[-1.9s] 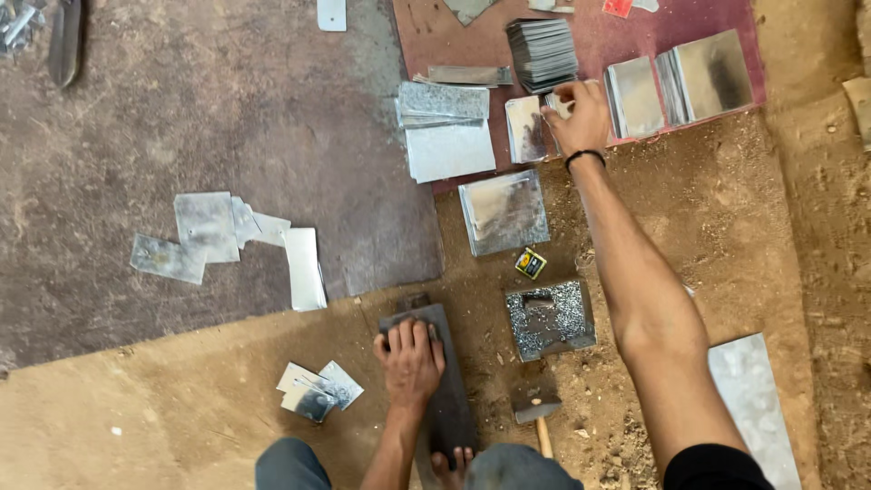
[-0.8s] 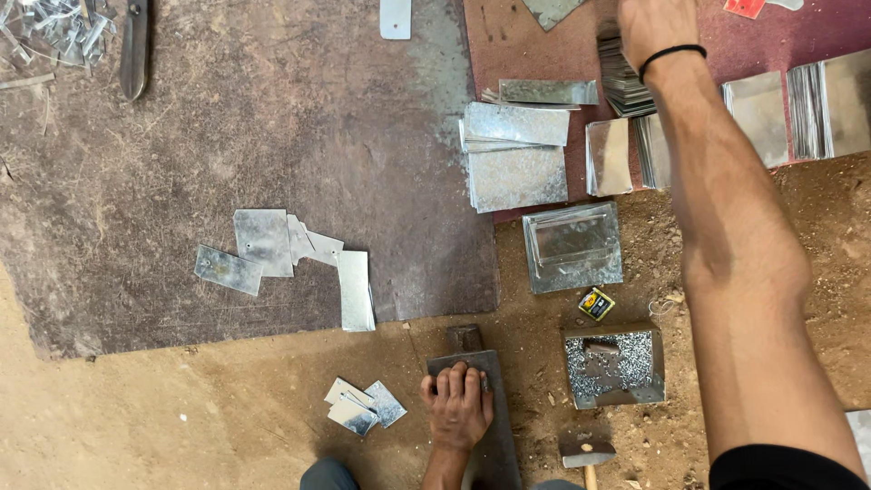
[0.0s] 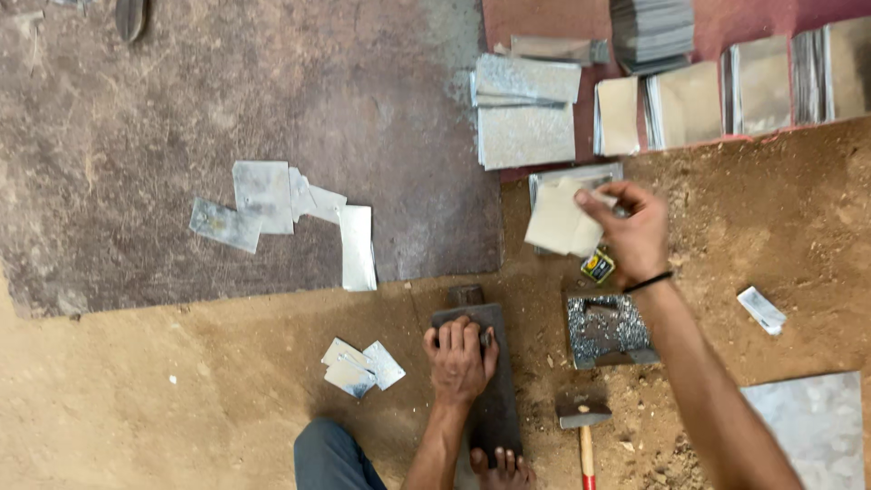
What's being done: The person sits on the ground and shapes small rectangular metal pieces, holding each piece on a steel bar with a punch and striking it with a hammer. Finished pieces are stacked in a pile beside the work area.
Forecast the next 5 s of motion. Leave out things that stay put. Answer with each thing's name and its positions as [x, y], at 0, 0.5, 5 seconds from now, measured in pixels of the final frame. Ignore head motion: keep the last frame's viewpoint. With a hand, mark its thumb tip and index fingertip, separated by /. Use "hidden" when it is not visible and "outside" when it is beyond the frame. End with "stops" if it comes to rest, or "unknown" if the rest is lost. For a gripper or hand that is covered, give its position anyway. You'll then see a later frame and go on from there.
dark steel punch: [486, 340] [440, 325] [498, 277]
small bunch of rectangular metal pieces: [565, 218] [503, 354] [486, 381]
left hand: [489, 334]/[474, 327] [475, 327]/[453, 320] [513, 274]/[488, 278]
right hand: [580, 200]/[591, 194] [503, 315]/[515, 304] [611, 59]/[628, 75]

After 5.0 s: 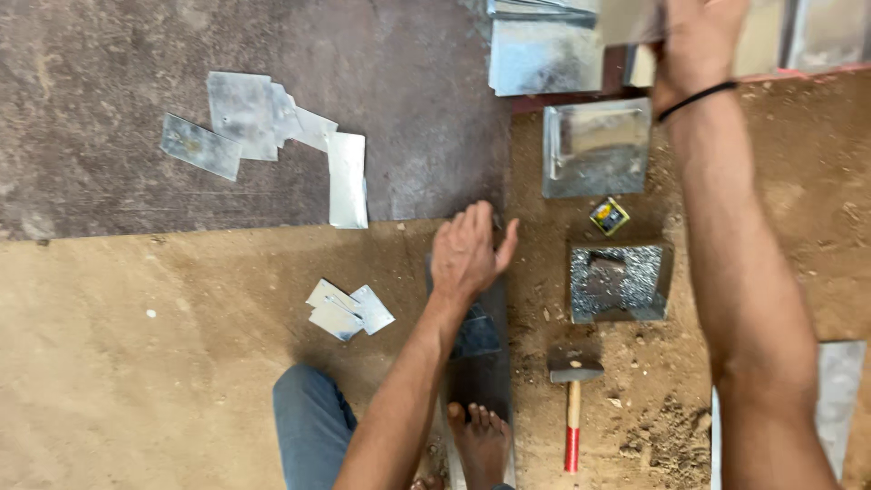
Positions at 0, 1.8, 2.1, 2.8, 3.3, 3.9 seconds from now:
dark steel punch: [497, 226] [490, 226] [489, 212] [390, 349] [404, 334] [409, 316]
small bunch of rectangular metal pieces: [472, 331] [472, 331] [472, 331] [461, 315] [461, 311] [459, 303]
left hand: [513, 223]/[485, 226] [495, 221]/[480, 230] [502, 205]/[479, 210] [408, 322]/[406, 329] [433, 320]/[413, 329] [444, 310]/[413, 307]

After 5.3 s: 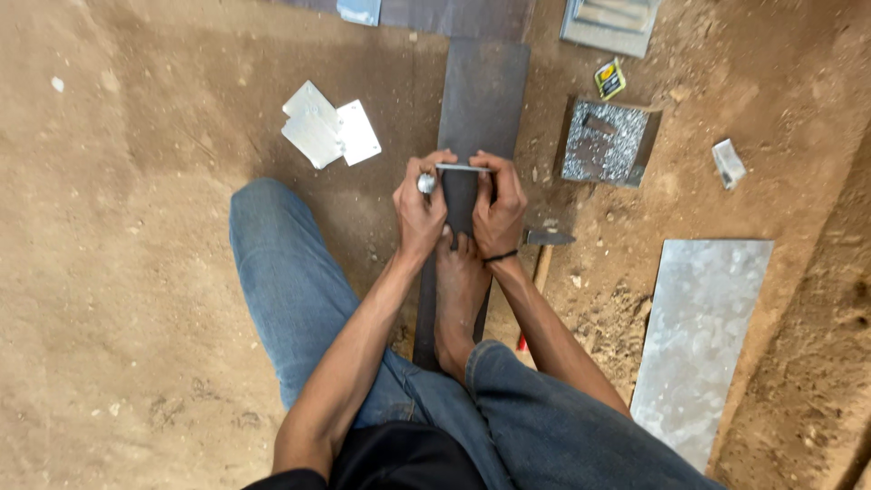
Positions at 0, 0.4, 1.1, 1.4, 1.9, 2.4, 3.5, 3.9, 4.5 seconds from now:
hammer with red-ended wooden handle: [540, 279] [540, 279] [540, 279] [540, 279] [540, 279] [540, 279] [541, 278] [539, 274] [611, 276]
dark steel punch: [426, 186] [415, 157] [380, 209] [384, 212] [377, 214] [373, 210] [382, 188] [462, 189] [456, 170]
small bunch of rectangular metal pieces: [461, 167] [451, 159] [426, 213] [432, 216] [432, 219] [433, 219] [450, 217] stops
left hand: [437, 172]/[438, 167] [427, 159]/[419, 154] [408, 209]/[392, 202] [414, 214]/[398, 209] [411, 218]/[392, 217] [405, 217]/[388, 215] [404, 181]/[396, 178] [465, 197]/[476, 178] [465, 185]/[474, 165]
right hand: [487, 171]/[479, 162] [467, 199]/[476, 148] [574, 118]/[607, 91] [573, 139]/[590, 105] [477, 191]/[494, 175] [478, 201]/[496, 185] [526, 255]/[559, 256] [536, 300]/[525, 303] [571, 343]/[561, 326]

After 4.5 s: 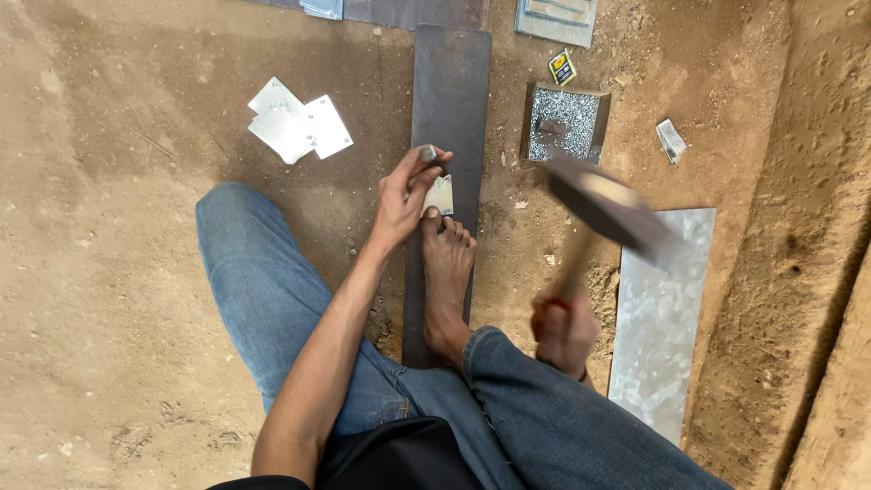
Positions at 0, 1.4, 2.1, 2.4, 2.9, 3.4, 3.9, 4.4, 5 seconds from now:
hammer with red-ended wooden handle: [588, 238] [545, 267] [488, 229] [639, 309] [650, 337] [510, 242] stops
dark steel punch: [429, 158] [451, 183] [409, 146] [446, 175] [387, 151] [352, 174] [368, 166] [356, 186] [378, 179]
small bunch of rectangular metal pieces: [437, 195] [437, 195] [437, 195] [437, 195] [437, 195] [407, 171] [415, 193] [411, 202] [428, 201]
left hand: [439, 172]/[445, 151] [446, 187]/[451, 168] [416, 158]/[420, 138] [442, 183]/[447, 163] [392, 153]/[397, 145] [387, 172]/[371, 176] [398, 170]/[386, 163] [390, 197]/[368, 193] [409, 192]/[386, 188]
right hand: [556, 311]/[543, 298] [520, 291]/[519, 289] [500, 266]/[506, 273] [572, 327]/[559, 303] [542, 293]/[535, 280] [535, 248]/[547, 241] [534, 141]/[538, 141] [477, 186]/[477, 181] [444, 205]/[448, 201]

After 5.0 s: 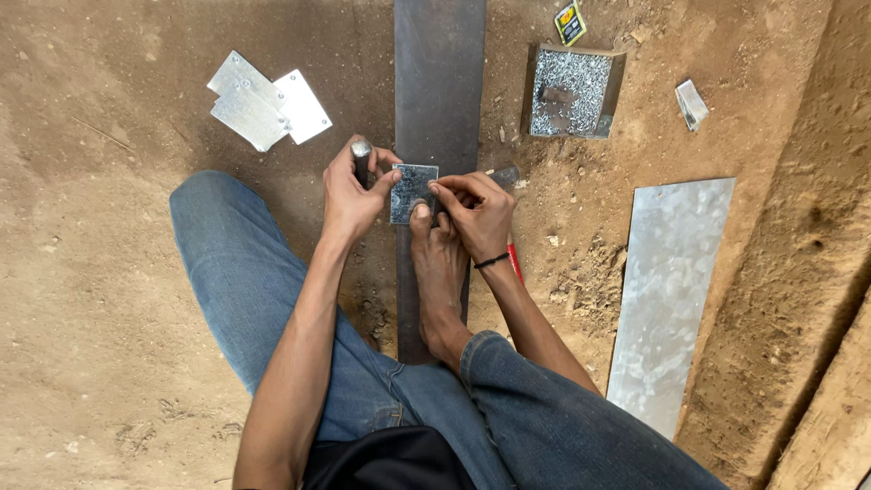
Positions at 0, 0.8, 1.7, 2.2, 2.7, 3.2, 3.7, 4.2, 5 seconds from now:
hammer with red-ended wooden handle: [510, 245] [507, 226] [562, 270] [493, 238] [490, 227] [495, 225] [480, 216] [561, 281] [649, 297]
dark steel punch: [361, 161] [419, 149] [442, 165] [434, 161] [434, 156] [435, 161] [366, 117] [436, 162] [428, 152]
left hand: [397, 173]/[370, 172] [423, 164]/[430, 141] [434, 170]/[443, 149] [427, 166]/[439, 145] [427, 164]/[437, 140] [425, 164]/[436, 142] [371, 129]/[372, 108] [430, 170]/[437, 150] [429, 163]/[433, 141]
right hand: [437, 187]/[441, 182] [510, 242]/[518, 253] [534, 265]/[529, 259] [531, 250]/[531, 253] [516, 242]/[515, 238] [513, 250]/[521, 254] [505, 241]/[514, 238] [537, 283]/[546, 262] [561, 304]/[547, 289]

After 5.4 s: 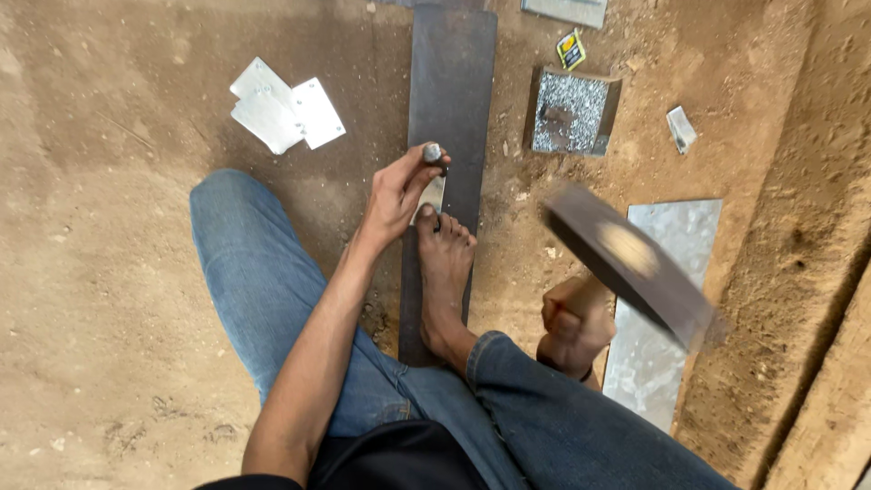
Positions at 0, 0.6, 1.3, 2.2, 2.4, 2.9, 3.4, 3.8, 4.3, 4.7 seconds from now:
hammer with red-ended wooden handle: [610, 272] [569, 271] [522, 262] [520, 290] stops
dark steel punch: [433, 157] [333, 170] [223, 147] [257, 119] [252, 134] [257, 134] [255, 133] [258, 133] [271, 136] [263, 132]
small bunch of rectangular metal pieces: [430, 196] [430, 196] [244, 120] [259, 86] [261, 92] [258, 89] [259, 95] stops
left hand: [436, 169]/[441, 150] [361, 158]/[351, 164] [272, 144]/[239, 147] [283, 162]/[237, 106] [287, 166]/[233, 116] [285, 167]/[234, 111] [297, 167]/[230, 118] [298, 169]/[231, 118] [292, 176]/[248, 115] [295, 167]/[243, 114]
right hand: [564, 313]/[552, 296] [538, 276]/[524, 273] [511, 291]/[518, 297] [508, 312]/[523, 321] stops

